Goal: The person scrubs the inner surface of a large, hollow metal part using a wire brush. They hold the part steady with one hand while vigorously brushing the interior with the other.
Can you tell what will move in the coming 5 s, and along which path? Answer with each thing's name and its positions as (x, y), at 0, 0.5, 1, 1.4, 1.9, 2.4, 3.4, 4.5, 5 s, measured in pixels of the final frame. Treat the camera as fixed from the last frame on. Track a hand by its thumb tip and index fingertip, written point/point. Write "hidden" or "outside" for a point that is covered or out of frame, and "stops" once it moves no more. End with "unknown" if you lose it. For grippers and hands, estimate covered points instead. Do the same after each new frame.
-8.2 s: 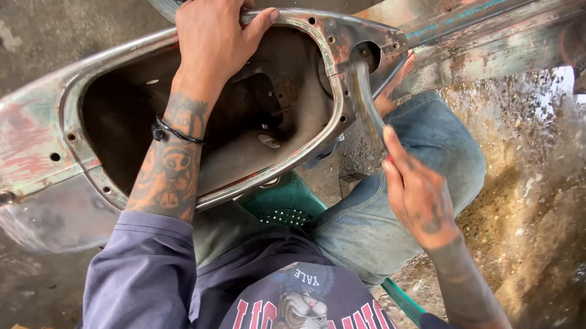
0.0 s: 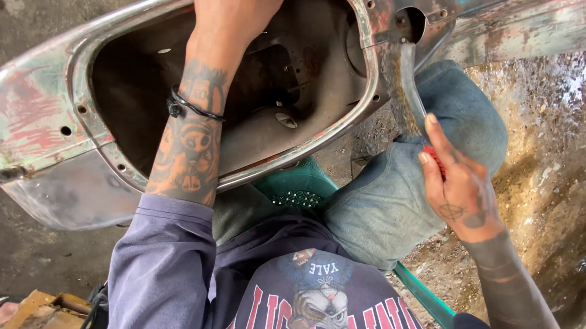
wire brush with red handle: (418, 110) (414, 113) (492, 5) (501, 37) (501, 62) (507, 58) (515, 62) (434, 34) (419, 85)
hollow metal scooter body: hidden hidden (250, 97) (281, 71) (292, 63) (275, 69) (264, 70) (254, 85) (252, 87)
right hand: (421, 151)/(428, 112) (421, 158)/(428, 118) outside/(456, 22) (518, 5)/(494, 35) (514, 30)/(490, 64) (522, 32)/(497, 63) (535, 44)/(503, 74) (446, 68)/(453, 26) (430, 124)/(430, 83)

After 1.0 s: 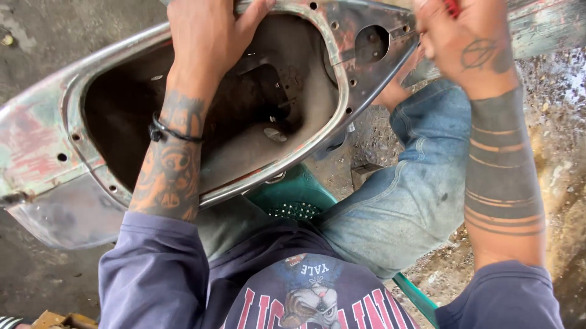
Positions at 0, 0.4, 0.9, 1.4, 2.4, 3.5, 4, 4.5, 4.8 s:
wire brush with red handle: (450, 6) (472, 34) (475, 57) (480, 53) (489, 55) (404, 38) (392, 87) (394, 106) (374, 24)
hollow metal scooter body: (233, 111) (256, 86) (267, 77) (252, 84) (242, 86) (235, 100) (234, 102) stops
left hand: (263, 2)/outside (323, 73)/(328, 21) (339, 120)/(348, 81) (352, 118)/(359, 64) (340, 112)/(347, 45) (322, 80)/outside unknown
right hand: (414, 5)/(419, 25) (484, 2)/(465, 32) (482, 26)/(465, 60) (490, 27)/(472, 59) (506, 37)/(480, 69) (418, 68)/(420, 29) (407, 123)/(401, 84) (407, 140)/(405, 101) (389, 84)/(388, 36)

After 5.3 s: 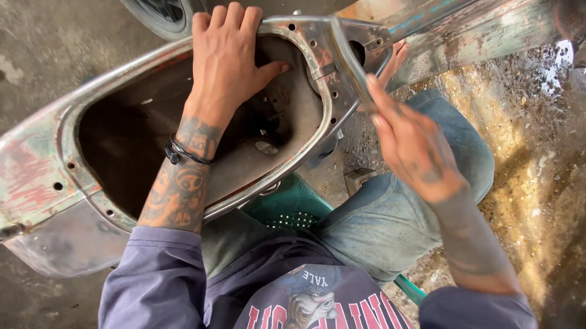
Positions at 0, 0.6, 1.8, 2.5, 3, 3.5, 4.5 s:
wire brush with red handle: (359, 78) (359, 79) (361, 67) (369, 58) (354, 54) (370, 100) (358, 130)
left hand: (281, 67)/(258, 16) (273, 62)/(252, 13) (272, 62)/(255, 22) (279, 57)/(258, 19) (275, 56)/(255, 20) unknown
right hand: (380, 117)/(373, 84) (386, 122)/(376, 81) (373, 121)/(373, 74) (377, 109)/(383, 62) (363, 107)/(368, 61) (379, 145)/(385, 98) (374, 171)/(371, 127)

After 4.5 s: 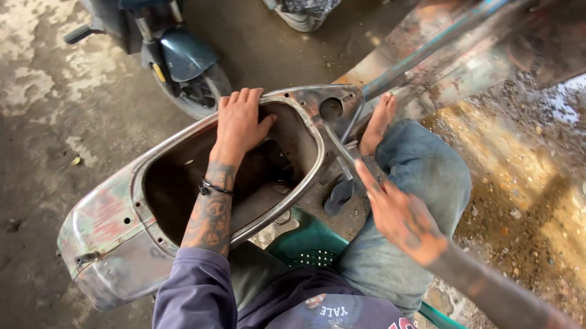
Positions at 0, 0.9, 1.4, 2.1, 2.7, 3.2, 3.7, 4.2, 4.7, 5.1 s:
wire brush with red handle: (349, 163) (334, 106) (343, 150) (331, 135) (338, 147) (332, 108) (322, 114) (336, 129) (343, 145) (347, 153)
right hand: (368, 195)/(358, 159) (347, 145)/(344, 110) (357, 185)/(351, 148) (347, 174)/(342, 137) (355, 186)/(351, 148) (348, 149)/(345, 114) (347, 156)/(334, 120) (352, 166)/(344, 129) (359, 182)/(353, 144) (360, 184)/(354, 146)

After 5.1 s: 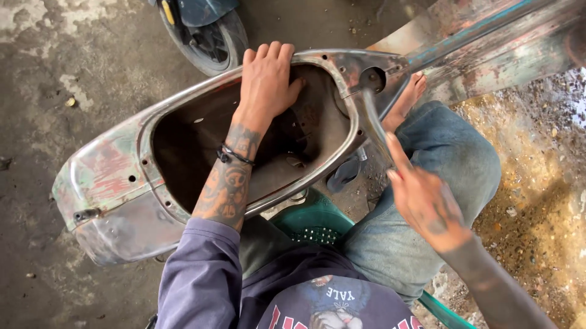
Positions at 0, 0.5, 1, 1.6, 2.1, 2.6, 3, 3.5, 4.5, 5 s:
wire brush with red handle: (380, 133) (367, 100) (367, 80) (349, 74) (383, 109) (407, 40) (428, 31) (402, 34) (403, 29) (379, 73)
hollow metal scooter body: (267, 142) (270, 136) (269, 138) (271, 136) (275, 137) (267, 137) (272, 136) (279, 131) (280, 134) (277, 139)
left hand: (300, 80)/(289, 49) (300, 80)/(289, 51) (299, 81)/(291, 51) (301, 82)/(290, 53) (301, 82)/(289, 56) (299, 82)/(288, 54) (301, 79)/(291, 52) (286, 58)/(268, 45) (285, 54)/(259, 55) (282, 57)/(256, 57)
right hand: (389, 170)/(390, 127) (377, 141)/(381, 94) (378, 120)/(379, 76) (362, 112)/(360, 67) (390, 150)/(391, 108) (432, 56)/(419, 51) (458, 43)/(446, 41) (421, 39)/(430, 36) (410, 27)/(431, 25) (379, 72)/(406, 49)

